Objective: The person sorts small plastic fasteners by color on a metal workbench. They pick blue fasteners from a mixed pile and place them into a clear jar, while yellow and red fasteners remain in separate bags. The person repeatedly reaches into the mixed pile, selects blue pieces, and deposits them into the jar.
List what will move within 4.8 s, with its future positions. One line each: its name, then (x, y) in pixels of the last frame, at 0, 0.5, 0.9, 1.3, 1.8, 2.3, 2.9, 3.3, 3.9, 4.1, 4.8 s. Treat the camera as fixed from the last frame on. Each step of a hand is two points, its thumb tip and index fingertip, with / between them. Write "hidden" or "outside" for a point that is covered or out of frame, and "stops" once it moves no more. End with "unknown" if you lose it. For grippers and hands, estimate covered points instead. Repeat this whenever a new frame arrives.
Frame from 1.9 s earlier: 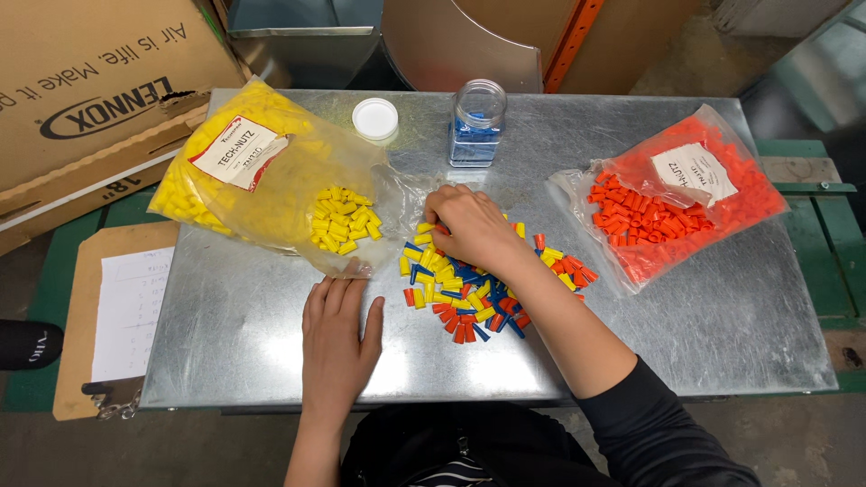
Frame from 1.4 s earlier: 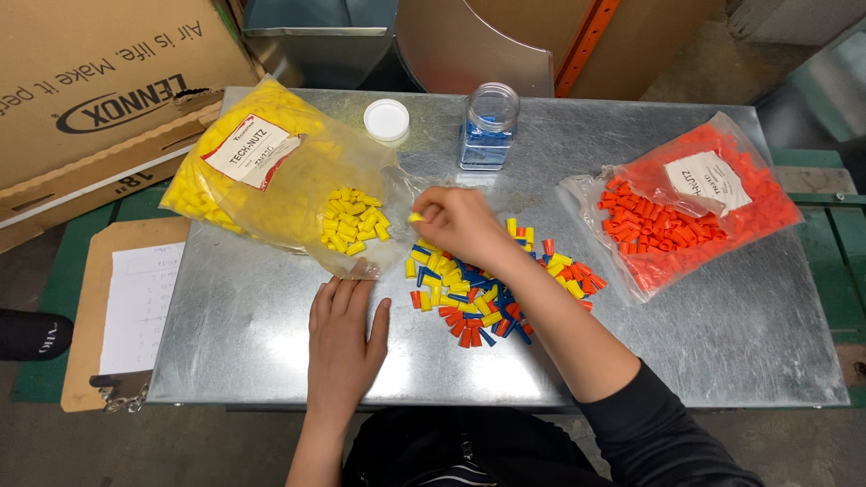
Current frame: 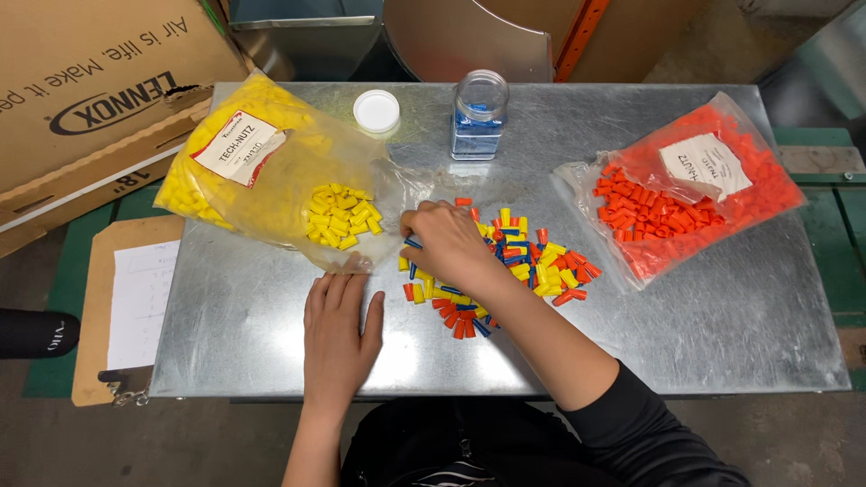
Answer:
yellow wire nut: hidden (444, 223) (369, 209) hidden hidden hidden hidden hidden hidden hidden hidden
red wire nut: hidden hidden hidden hidden hidden (464, 195) (493, 190) hidden hidden hidden hidden
red wire nut: (463, 202) (463, 202) (463, 202) (463, 202) (463, 202) (463, 202) (463, 202) (463, 202) (463, 202) (461, 171) hidden
right hand: (405, 250)/(412, 238) (445, 227)/(440, 209) (382, 221)/(377, 206) (424, 202)/(422, 196) (440, 216)/(439, 220) (464, 203)/(449, 195) (500, 200)/(488, 191) (658, 203)/(679, 179) (492, 189)/(490, 179) (467, 182)/(458, 164) (652, 222)/(666, 183)

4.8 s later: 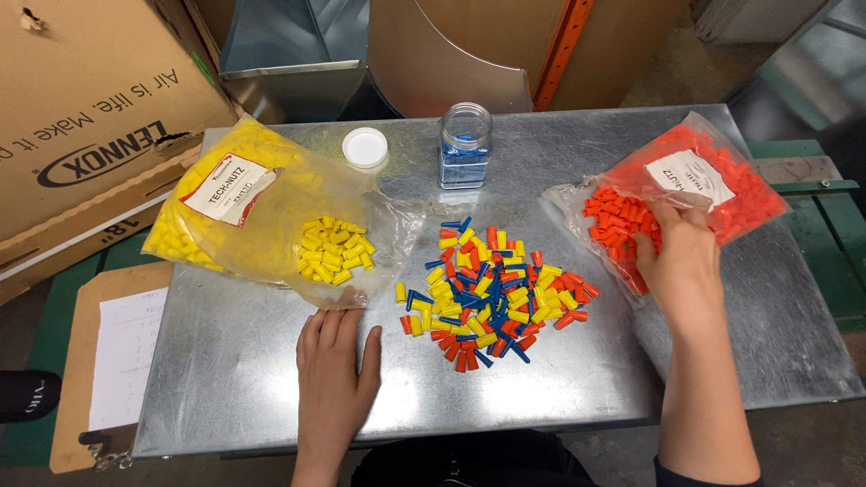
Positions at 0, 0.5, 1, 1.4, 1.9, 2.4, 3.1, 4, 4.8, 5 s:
red wire nut: (491, 237) (492, 237) (620, 221) hidden hidden hidden hidden hidden hidden hidden
blue plastic fastener: (465, 223) (465, 223) (465, 223) (465, 223) (465, 223) (466, 231) (454, 160) hidden hidden hidden
blue plastic fastener: (451, 223) (451, 223) (451, 223) (451, 223) (451, 223) (451, 223) (451, 223) (459, 141) hidden hidden
red wire nut: (448, 233) (448, 233) (448, 233) (448, 233) (448, 233) (448, 233) (448, 233) (448, 233) (560, 219) (667, 216)
right hand: (645, 240)/(653, 201) (496, 245)/(479, 226) (612, 234)/(603, 227) (536, 226)/(530, 213) (477, 231)/(469, 228) (472, 232)/(465, 224) (460, 156)/(466, 167) (473, 143)/(472, 144) (550, 231)/(551, 223) (654, 218)/(656, 206)

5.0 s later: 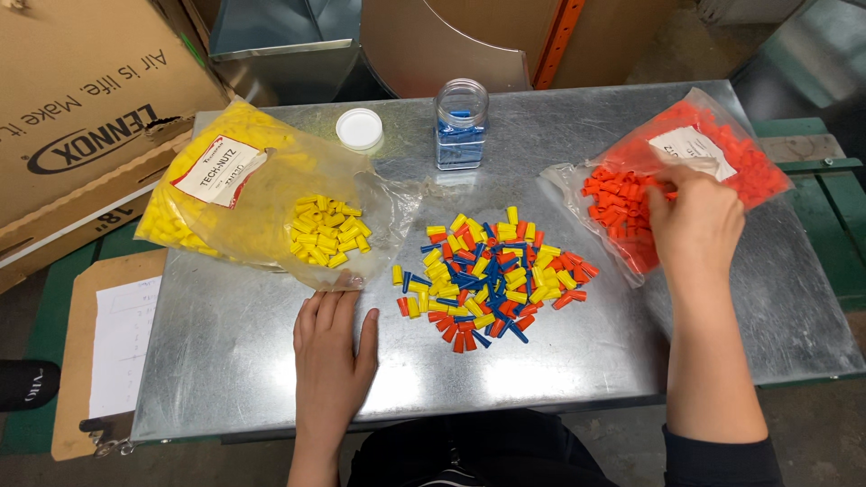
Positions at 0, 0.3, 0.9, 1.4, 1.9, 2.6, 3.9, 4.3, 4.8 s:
yellow wire nut: (513, 214) (513, 214) (486, 207) (347, 209) hidden hidden hidden hidden hidden
yellow wire nut: (506, 227) (506, 227) (506, 227) (506, 227) (498, 225) (332, 221) hidden hidden hidden
blue plastic fastener: (489, 230) (489, 230) (489, 230) (489, 230) (489, 230) (489, 230) (462, 80) hidden hidden
yellow wire nut: (459, 222) (459, 222) (459, 222) (459, 222) (459, 222) (459, 222) (459, 222) (459, 222) (418, 211)
right hand: (651, 193)/(654, 181) (650, 178)/(660, 168) (492, 215)/(480, 207) (377, 233)/(354, 210) (501, 232)/(485, 217) (339, 239)/(329, 226) (475, 92)/(463, 78) (454, 196)/(442, 192) (418, 222)/(416, 212)

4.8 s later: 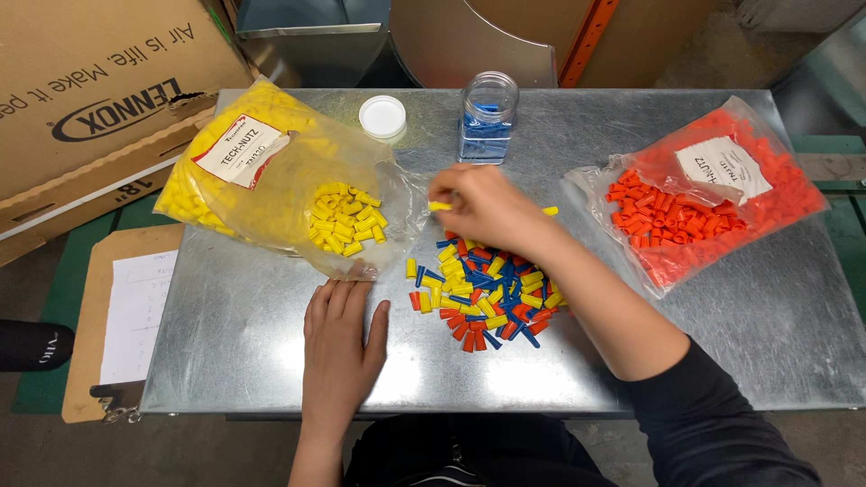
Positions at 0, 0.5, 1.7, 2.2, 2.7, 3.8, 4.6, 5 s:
red wire nut: (530, 210) (530, 210) (530, 210) (530, 210) (530, 210) hidden (655, 203) hidden
right hand: (439, 216)/(438, 206) (440, 206)/(433, 201) (490, 208)/(497, 193) (379, 235)/(372, 230) (454, 233)/(438, 230) (533, 210)/(522, 191) (664, 215)/(651, 192) (565, 243)/(556, 234)

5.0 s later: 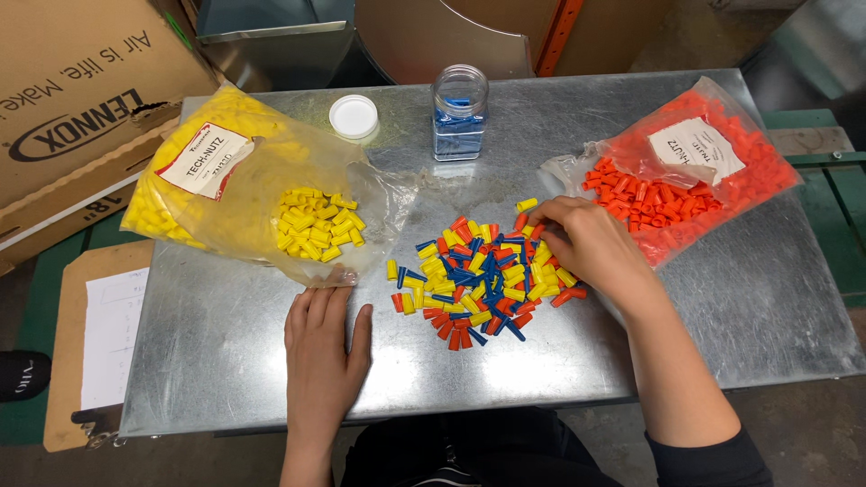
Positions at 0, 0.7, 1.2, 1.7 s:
red wire nut: (539, 230) (637, 189) hidden hidden
red wire nut: (578, 292) (578, 292) (571, 295) (638, 175)
right hand: (542, 234)/(533, 225) (636, 197)/(641, 178) (575, 306)/(571, 299) (639, 182)/(638, 171)

